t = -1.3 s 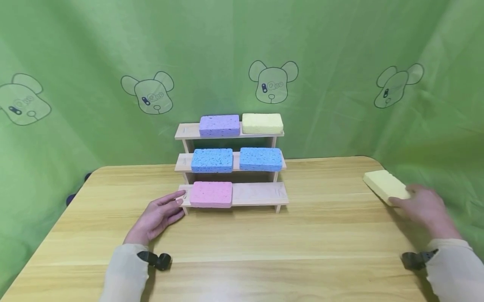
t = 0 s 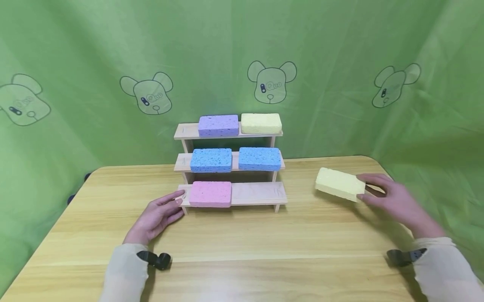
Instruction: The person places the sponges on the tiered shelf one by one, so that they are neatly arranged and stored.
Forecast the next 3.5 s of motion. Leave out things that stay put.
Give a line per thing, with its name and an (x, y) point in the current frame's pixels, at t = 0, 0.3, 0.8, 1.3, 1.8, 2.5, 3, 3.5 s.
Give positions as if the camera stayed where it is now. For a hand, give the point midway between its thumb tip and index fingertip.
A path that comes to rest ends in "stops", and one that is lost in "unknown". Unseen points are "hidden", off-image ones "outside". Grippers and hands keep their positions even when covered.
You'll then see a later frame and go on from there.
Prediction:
pale yellow sponge: (340, 184) (333, 184) (324, 185) (312, 191) (300, 193) (290, 192) (281, 192) (269, 192)
right hand: (367, 186) (360, 185) (352, 184) (340, 188) (329, 192) (318, 192) (308, 191) (297, 190)

